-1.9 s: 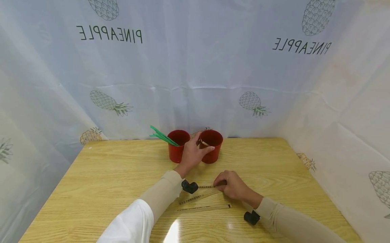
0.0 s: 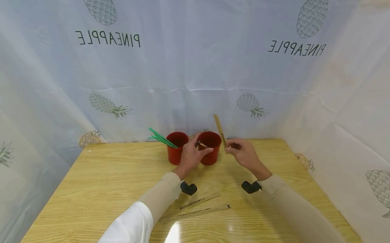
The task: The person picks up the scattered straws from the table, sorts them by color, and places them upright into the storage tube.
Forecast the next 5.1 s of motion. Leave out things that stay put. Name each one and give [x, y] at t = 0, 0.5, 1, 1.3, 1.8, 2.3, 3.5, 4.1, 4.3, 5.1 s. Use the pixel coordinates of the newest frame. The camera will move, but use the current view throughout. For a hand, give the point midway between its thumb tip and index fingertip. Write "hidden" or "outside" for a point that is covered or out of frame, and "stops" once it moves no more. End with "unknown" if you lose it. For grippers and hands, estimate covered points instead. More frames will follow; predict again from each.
brown paper-wrapped straw: [221, 133] [211, 123] [200, 132] [197, 136] stops
brown paper-wrapped straw: [199, 201] [199, 201] [199, 201] [199, 201] [199, 201] [199, 201] [198, 202] [206, 198] [212, 189] [220, 132]
right hand: [226, 150] [212, 140] [205, 141] [203, 143] [209, 144] [211, 180] [206, 202] [223, 189] [230, 182] [221, 145]

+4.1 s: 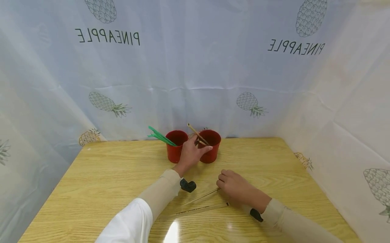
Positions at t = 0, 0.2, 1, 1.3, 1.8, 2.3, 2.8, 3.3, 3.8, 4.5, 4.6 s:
brown paper-wrapped straw: [205, 196] [211, 187] [219, 130] [214, 124] [207, 131] [201, 136] stops
brown paper-wrapped straw: [202, 209] [202, 209] [202, 209] [202, 209] [202, 209] [202, 209] [202, 209] [202, 209] [202, 209] [196, 216] [198, 212]
right hand: [222, 188] [229, 181] [221, 143] [215, 137] [210, 144] [211, 147] [213, 160] [208, 195] [204, 211] [218, 210] [218, 206]

